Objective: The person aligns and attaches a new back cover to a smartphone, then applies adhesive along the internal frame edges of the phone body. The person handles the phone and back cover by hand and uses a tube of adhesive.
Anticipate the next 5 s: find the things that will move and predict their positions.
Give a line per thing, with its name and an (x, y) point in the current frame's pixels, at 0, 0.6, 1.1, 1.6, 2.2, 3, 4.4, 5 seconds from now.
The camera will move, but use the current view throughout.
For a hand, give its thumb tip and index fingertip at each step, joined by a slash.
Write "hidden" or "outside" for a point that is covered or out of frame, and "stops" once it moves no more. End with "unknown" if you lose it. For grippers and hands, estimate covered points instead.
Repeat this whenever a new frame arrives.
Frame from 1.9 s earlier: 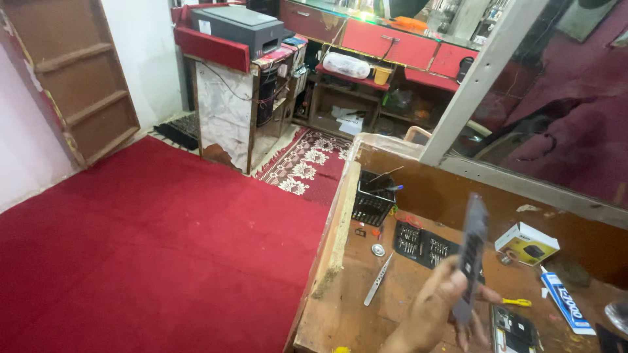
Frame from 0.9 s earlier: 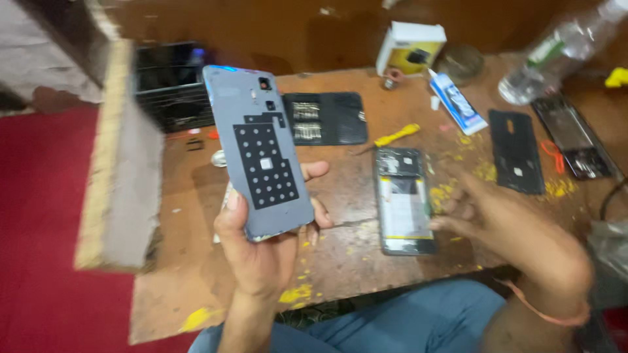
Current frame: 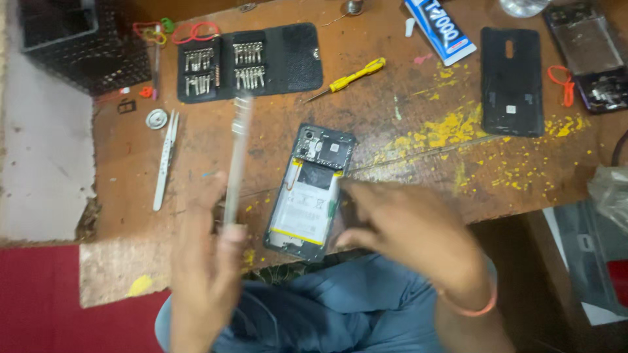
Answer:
iridescent phone back cover: (237, 169) (308, 192) (314, 185) (309, 183) (311, 181) (306, 183) (280, 191) (291, 200)
left hand: (243, 226)/(223, 183) (332, 232)/(280, 196) (339, 233)/(289, 193) (334, 244)/(287, 204) (335, 255)/(290, 210) (311, 245)/(270, 200) (195, 238)/(263, 234) (204, 249)/(267, 238)
right hand: (339, 244)/(345, 189) (376, 208)/(368, 175) (376, 206)/(359, 171) (350, 191)/(347, 134) (329, 189)/(348, 139) (339, 193)/(346, 118) (336, 168)/(335, 144) (345, 168)/(353, 158)

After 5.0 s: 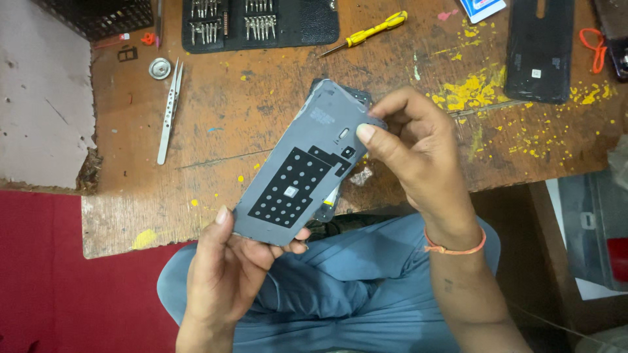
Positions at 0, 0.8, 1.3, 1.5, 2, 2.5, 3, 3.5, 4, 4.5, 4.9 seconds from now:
iridescent phone back cover: (306, 164) (249, 326) (271, 323) (271, 312) (278, 171) (224, 126) (231, 133) stops
open phone body with exposed battery: (332, 194) (332, 194) (332, 194) (332, 194) (332, 194) (332, 194) (332, 194) (304, 167) (323, 210) (396, 241) (490, 226)
left hand: (220, 208)/(282, 201) (239, 348)/(274, 308) (263, 352)/(293, 307) (265, 349)/(294, 295) (300, 222)/(214, 184) (253, 171)/(175, 127) (335, 220)/(260, 168) (325, 213)/(252, 147) (328, 248)/(236, 175) (395, 301)/(329, 283) (472, 316)/(452, 255)
right hand: (363, 131)/(371, 122) (274, 306)/(255, 290) (290, 293)/(272, 284) (277, 293)/(248, 269) (361, 170)/(353, 129) (431, 130)/(438, 103) (417, 263)/(399, 201) (443, 277)/(475, 235) (401, 235)/(370, 166) (409, 238)/(410, 196) (478, 236)/(448, 177)

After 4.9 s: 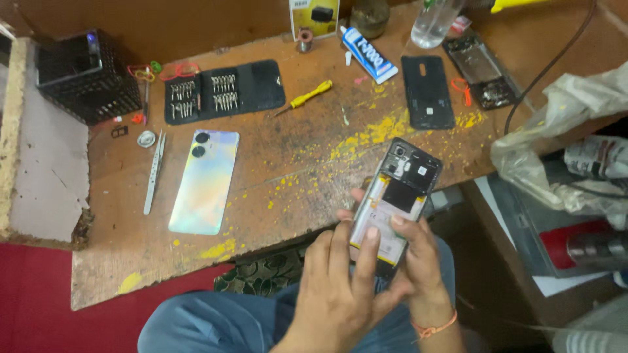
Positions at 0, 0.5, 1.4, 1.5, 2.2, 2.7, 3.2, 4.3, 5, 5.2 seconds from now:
open phone body with exposed battery: (392, 206) (387, 215) (377, 234) (376, 233) (327, 296) outside outside outside outside outside
blue and white adhesive tube: (369, 55) (373, 53) (381, 50) (384, 46) (34, 310) outside outside outside outside outside
left hand: (405, 285)/(365, 226) (374, 65)/(377, 56) (394, 32)/(389, 35) (397, 33)/(395, 29) (35, 322)/(22, 284) outside outside outside outside outside
right hand: (398, 223)/(375, 186) (393, 224)/(367, 204) (385, 238)/(359, 224) (384, 237)/(358, 223) (337, 314)/(308, 277) outside outside outside outside outside

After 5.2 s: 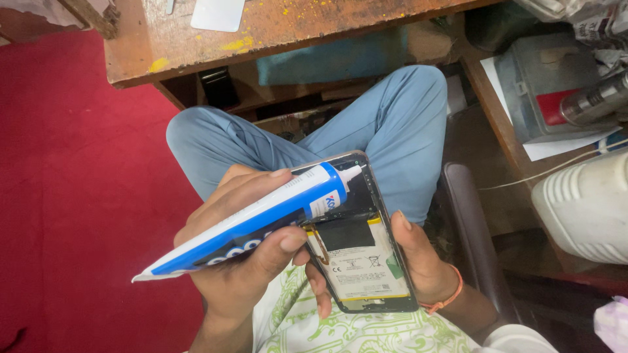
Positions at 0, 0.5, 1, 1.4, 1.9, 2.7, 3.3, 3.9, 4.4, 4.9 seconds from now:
open phone body with exposed battery: (357, 240) (357, 244) (319, 205) (323, 213) stops
blue and white adhesive tube: (250, 225) (261, 235) (169, 183) (234, 167) (261, 180) (267, 195) (264, 178) (264, 182) (259, 194) (265, 182)
left hand: (302, 234)/(282, 180) (310, 242)/(291, 185) (177, 203)/(197, 159) (227, 178)/(254, 147) (271, 189)/(287, 162) (281, 203)/(289, 174) (261, 180)/(276, 167) (268, 184)/(286, 168) (273, 198)/(281, 174) (260, 184)/(277, 176)
right hand: (403, 210)/(313, 224) (402, 210)/(311, 235) (324, 176)/(295, 205) (304, 195)/(313, 196) (365, 178)/(368, 164) (374, 178)/(372, 169) (393, 168)/(394, 167) (357, 175)/(360, 165) (364, 169)/(365, 165) (384, 176)/(382, 178)

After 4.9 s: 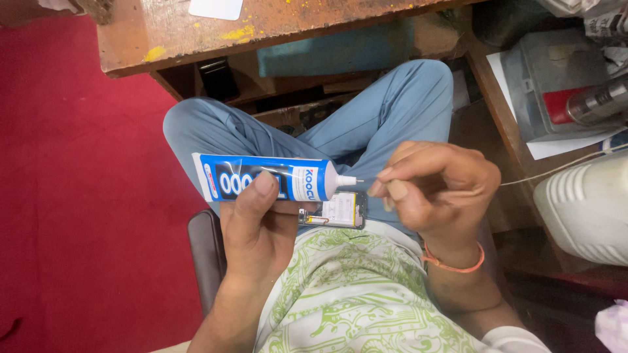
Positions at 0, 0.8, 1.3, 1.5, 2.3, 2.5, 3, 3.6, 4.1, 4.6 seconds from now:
open phone body with exposed battery: (331, 212) (331, 212) (331, 212) (331, 212) (321, 211) (322, 213) (315, 156) (365, 240) (361, 257) (360, 260)
blue and white adhesive tube: (269, 178) outside (2, 320) outside (5, 312) (26, 300) (145, 213) (292, 277) (308, 278) (315, 278)
left hand: (264, 181)/(282, 172) outside/(0, 285) outside/(25, 288) outside/(23, 287) outside/(33, 278) outside/(59, 261) (150, 230)/(175, 177) (344, 287)/(303, 224) (365, 268)/(318, 224) (364, 270)/(325, 234)
right hand: (395, 175)/(393, 177) (245, 258)/(243, 257) (298, 295)/(286, 300) (311, 208)/(307, 188) (321, 205)/(323, 197) (320, 214)/(312, 204) (343, 141)/(302, 138) (401, 192)/(348, 199) (396, 213)/(340, 224) (399, 218)/(342, 224)

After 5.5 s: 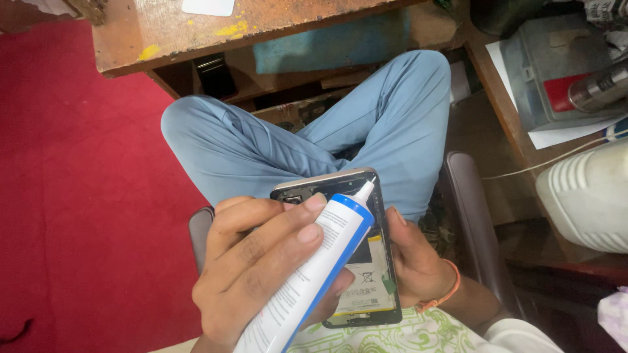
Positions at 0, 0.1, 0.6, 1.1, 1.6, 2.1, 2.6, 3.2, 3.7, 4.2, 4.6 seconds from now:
open phone body with exposed battery: (353, 255) (353, 255) (356, 253) (358, 251) (359, 249) (356, 251) (352, 253) (354, 253) (356, 252) (355, 244) (355, 241)
blue and white adhesive tube: (305, 272) (305, 271) (310, 275) (315, 280) (315, 281) (305, 275) (295, 270) (298, 273) (302, 278) (312, 283) (317, 287)
left hand: (356, 270)/(318, 227) (356, 269)/(318, 226) (364, 272)/(325, 228) (369, 278)/(333, 233) (364, 276)/(336, 233) (357, 269)/(320, 226) (349, 258)/(305, 218) (352, 265)/(311, 222) (352, 270)/(318, 230) (364, 282)/(335, 237) (369, 292)/(343, 248)
right hand: (392, 214)/(335, 225) (391, 213)/(334, 225) (393, 211)/(334, 224) (399, 208)/(341, 223) (400, 208)/(342, 221) (394, 210)/(338, 222) (395, 210)/(338, 219) (392, 212)/(336, 222) (395, 208)/(338, 223) (401, 204)/(344, 215) (403, 203)/(343, 213)

